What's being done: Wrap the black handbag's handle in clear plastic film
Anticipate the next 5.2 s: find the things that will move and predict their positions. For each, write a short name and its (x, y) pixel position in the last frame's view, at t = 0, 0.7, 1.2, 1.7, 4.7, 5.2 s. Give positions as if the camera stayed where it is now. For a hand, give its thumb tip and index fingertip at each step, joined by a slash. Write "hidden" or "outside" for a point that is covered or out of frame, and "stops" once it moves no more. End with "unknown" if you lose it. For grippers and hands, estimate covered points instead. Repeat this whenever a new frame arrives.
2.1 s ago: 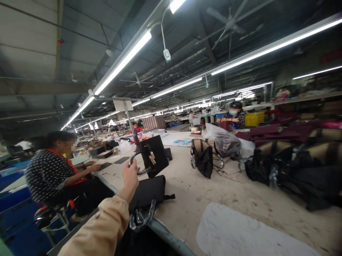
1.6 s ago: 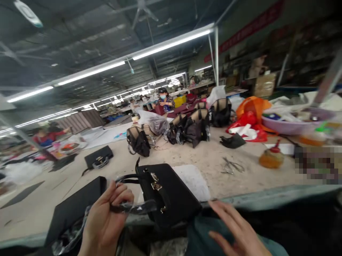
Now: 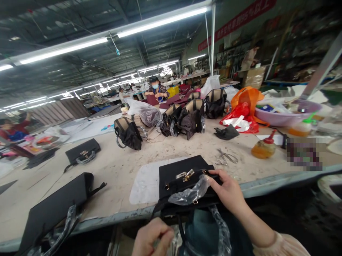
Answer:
black handbag with gold clasp: (184, 181) (191, 176) (192, 175) (194, 176) hidden (204, 183)
right hand: (207, 176)/(209, 173) (203, 189)/(207, 189) (208, 189)/(212, 190) (213, 187)/(218, 188) unknown

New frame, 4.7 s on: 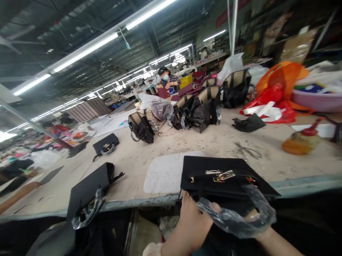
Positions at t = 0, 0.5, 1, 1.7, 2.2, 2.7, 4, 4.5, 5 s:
black handbag with gold clasp: hidden (215, 179) (210, 178) (217, 185) (219, 186) (222, 187) (233, 193) (226, 192) (220, 191)

